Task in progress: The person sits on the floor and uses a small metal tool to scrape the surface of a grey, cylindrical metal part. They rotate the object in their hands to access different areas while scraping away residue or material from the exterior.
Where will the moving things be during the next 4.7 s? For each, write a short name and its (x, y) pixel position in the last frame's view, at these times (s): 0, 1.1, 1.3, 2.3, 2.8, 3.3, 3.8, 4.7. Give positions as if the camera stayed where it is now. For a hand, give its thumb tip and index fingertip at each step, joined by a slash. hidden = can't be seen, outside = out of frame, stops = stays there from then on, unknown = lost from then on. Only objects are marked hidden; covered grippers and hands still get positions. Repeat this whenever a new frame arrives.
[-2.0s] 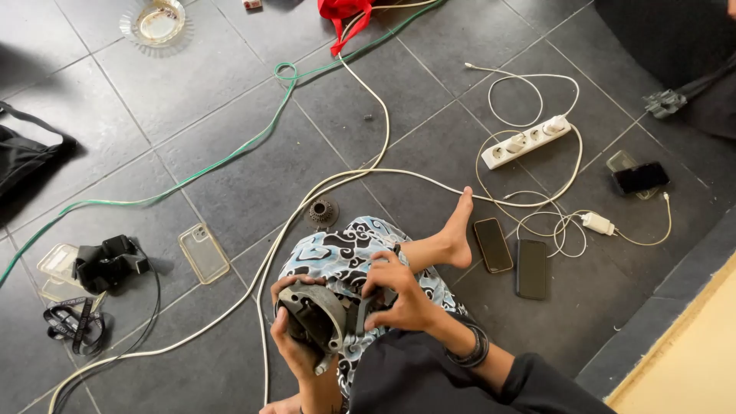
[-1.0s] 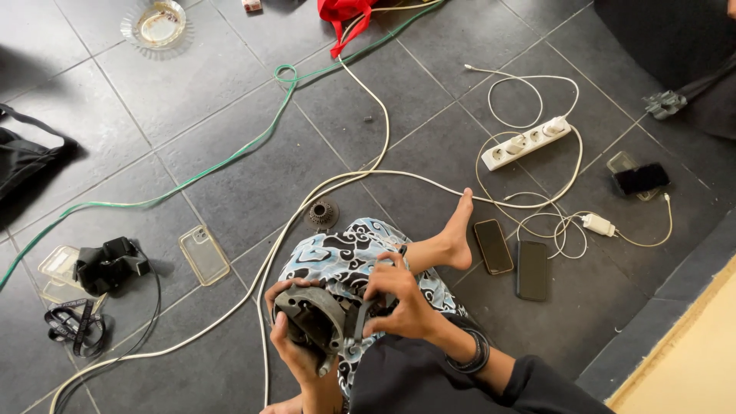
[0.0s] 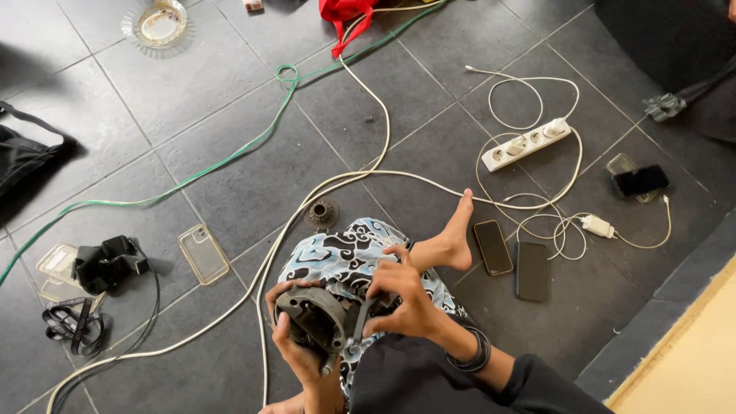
grey cylindrical metal part: (311, 323) (309, 323) (309, 322) (302, 319) (306, 317) (301, 310) (305, 299) (311, 322)
dark metal hand tool: (365, 313) (365, 312) (366, 311) (350, 333) (349, 340) (365, 302) (354, 320) (369, 302)
left hand: (285, 315)/(294, 289) (284, 317)/(292, 291) (285, 315)/(293, 289) (273, 313)/(277, 288) (277, 313)/(281, 286) (262, 301)/(271, 273) (260, 288)/(270, 262) (266, 318)/(285, 280)
right hand: (364, 338)/(374, 301) (364, 339)/(372, 305) (365, 339)/(372, 304) (352, 346)/(364, 333) (347, 360)/(366, 339) (356, 320)/(361, 293) (340, 335)/(346, 319) (382, 309)/(374, 292)

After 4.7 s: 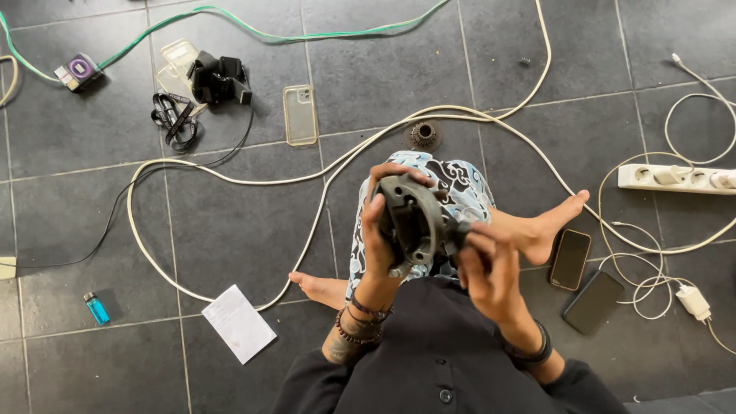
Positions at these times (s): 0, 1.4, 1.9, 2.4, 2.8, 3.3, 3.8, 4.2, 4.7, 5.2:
grey cylindrical metal part: (409, 222) (400, 226) (419, 216) (421, 230) (397, 224) (405, 232) (416, 236) (413, 235) (414, 241) (398, 242)
dark metal hand tool: (460, 236) (458, 235) (470, 247) (465, 216) (448, 237) (456, 227) (465, 223) (461, 233) (454, 218) (452, 229)
left hand: (375, 194)/(402, 170) (378, 202)/(398, 157) (391, 187)/(424, 148) (390, 200)/(429, 157) (361, 202)/(385, 153) (371, 209)/(385, 152) (377, 216)/(399, 157) (384, 218)/(392, 163) (392, 226)/(404, 197) (382, 233)/(381, 198)
right hand: (469, 249)/(471, 230) (461, 246)/(463, 230) (476, 234)/(478, 226) (465, 217)/(460, 220) (436, 244)/(429, 230) (447, 233)/(445, 219) (456, 219)/(452, 202) (456, 235)/(454, 225) (459, 219)/(453, 206) (454, 231)/(453, 214)

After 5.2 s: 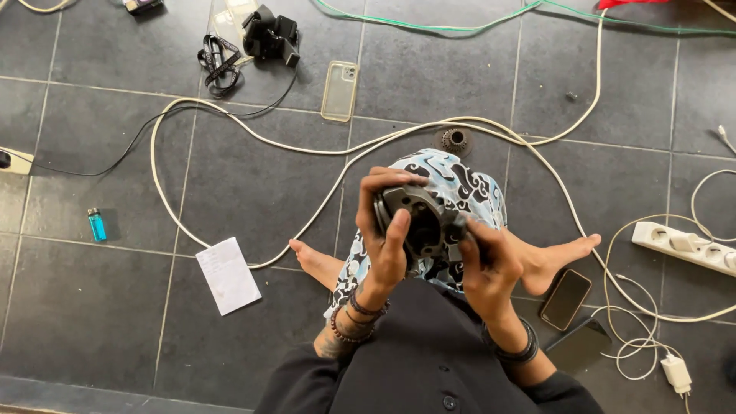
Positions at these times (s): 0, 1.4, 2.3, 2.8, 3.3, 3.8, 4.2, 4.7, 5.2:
grey cylindrical metal part: (414, 224) (427, 237) (451, 238) (480, 227) (495, 222) (475, 226) (486, 229) (484, 231) (478, 232)
dark metal hand tool: (463, 232) (480, 251) (483, 252) (499, 253) (514, 256) (505, 259) (509, 254) (512, 266) (495, 270)
left hand: (403, 210)/(408, 179) (417, 231)/(452, 187) (441, 234)/(468, 177) (476, 230)/(476, 175) (495, 267)/(487, 165) (448, 227)/(484, 181) (459, 236)/(495, 190) (455, 230)/(496, 192) (451, 238)/(486, 194)
right hand: (465, 236)/(468, 219) (469, 282)/(480, 245) (512, 252)/(453, 228) (480, 264)/(453, 221) (501, 256)/(465, 218) (481, 292)/(503, 251) (479, 277)/(523, 237) (485, 297)/(518, 263) (469, 300)/(501, 262)

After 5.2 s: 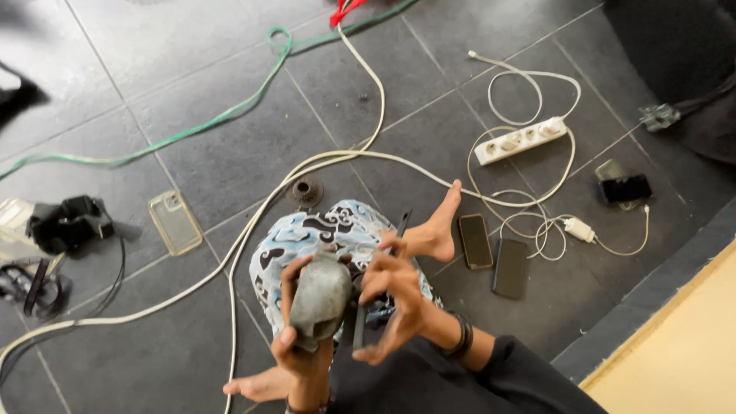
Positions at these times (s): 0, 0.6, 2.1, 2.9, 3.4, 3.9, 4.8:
grey cylindrical metal part: (320, 301) (327, 299) (332, 308) (315, 316) (316, 318) (314, 324) (306, 318)
dark metal hand tool: (362, 313) (380, 283) (385, 287) (360, 282) (362, 297) (361, 332) (358, 324)
left hand: (293, 331)/(309, 260) (303, 339)/(318, 255) (356, 343)/(301, 261) (288, 351)/(290, 255) (290, 377)/(309, 276) (285, 381)/(311, 277) (280, 356)/(302, 283)
right hand: (356, 357)/(365, 300) (360, 323)/(382, 266) (381, 315)/(382, 267) (348, 316)/(364, 277) (348, 341)/(365, 291) (352, 383)/(369, 332) (354, 369)/(365, 318)

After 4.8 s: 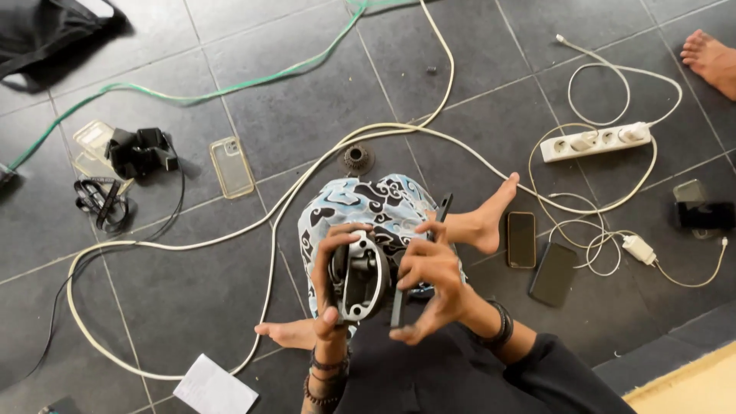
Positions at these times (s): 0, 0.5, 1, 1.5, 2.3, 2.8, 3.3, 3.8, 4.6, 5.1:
dark metal hand tool: (401, 294) (408, 263) (396, 272) (398, 286) (401, 256) (396, 285) (401, 252) (397, 280) (397, 257) (420, 231)
left hand: (331, 307)/(356, 243) (334, 309)/(372, 244) (336, 301)/(361, 238) (327, 299)/(360, 240) (331, 304)/(359, 233) (327, 303)/(356, 238) (339, 312)/(365, 240) (334, 303)/(360, 238) (339, 296)/(357, 231) (317, 304)/(348, 230)
right hand: (392, 336)/(408, 290) (401, 298)/(417, 255) (384, 314)/(403, 267) (388, 335)/(403, 282) (389, 289)/(408, 249) (381, 331)/(403, 281) (392, 282)/(409, 243) (381, 324)/(404, 277) (386, 291)/(404, 250) (429, 240)/(424, 236)

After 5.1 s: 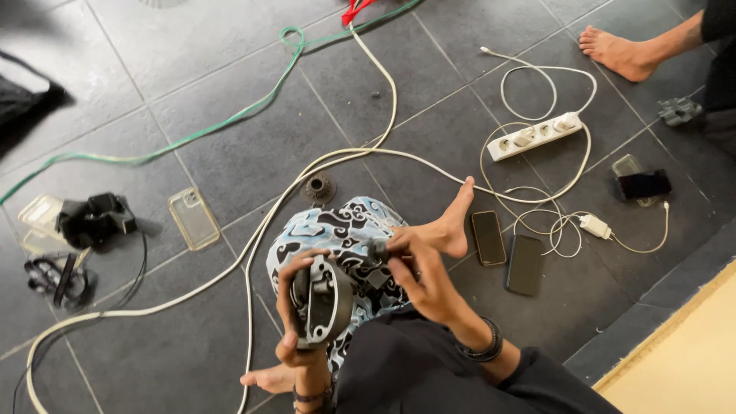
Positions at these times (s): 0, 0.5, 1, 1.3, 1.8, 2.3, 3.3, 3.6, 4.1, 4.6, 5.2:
grey cylindrical metal part: (321, 301) (317, 303) (308, 306) (312, 306) (310, 306) (314, 313) (316, 294) (311, 291) (305, 281) (312, 279) (316, 290)
dark metal hand tool: (382, 250) (376, 292) (370, 291) (374, 290) (367, 277) (380, 285) (370, 286) (367, 302) (356, 317) (361, 311) (488, 255)
left hand: (286, 342)/(309, 262) (278, 340)/(305, 259) (274, 339)/(298, 255) (299, 331)/(301, 255) (295, 336)/(305, 256) (294, 347)/(311, 264) (311, 326)/(299, 253) (307, 318)/(289, 255) (299, 299)/(265, 252) (312, 295)/(284, 249) (286, 310)/(292, 254)
right hand: (391, 257)/(387, 253) (385, 299)/(377, 277) (380, 301)/(376, 279) (381, 299)/(378, 276) (369, 296)/(364, 271) (388, 293)/(386, 270) (375, 298)/(375, 279) (367, 310)/(363, 295) (342, 327)/(346, 307) (345, 322)/(352, 296) (481, 258)/(496, 250)

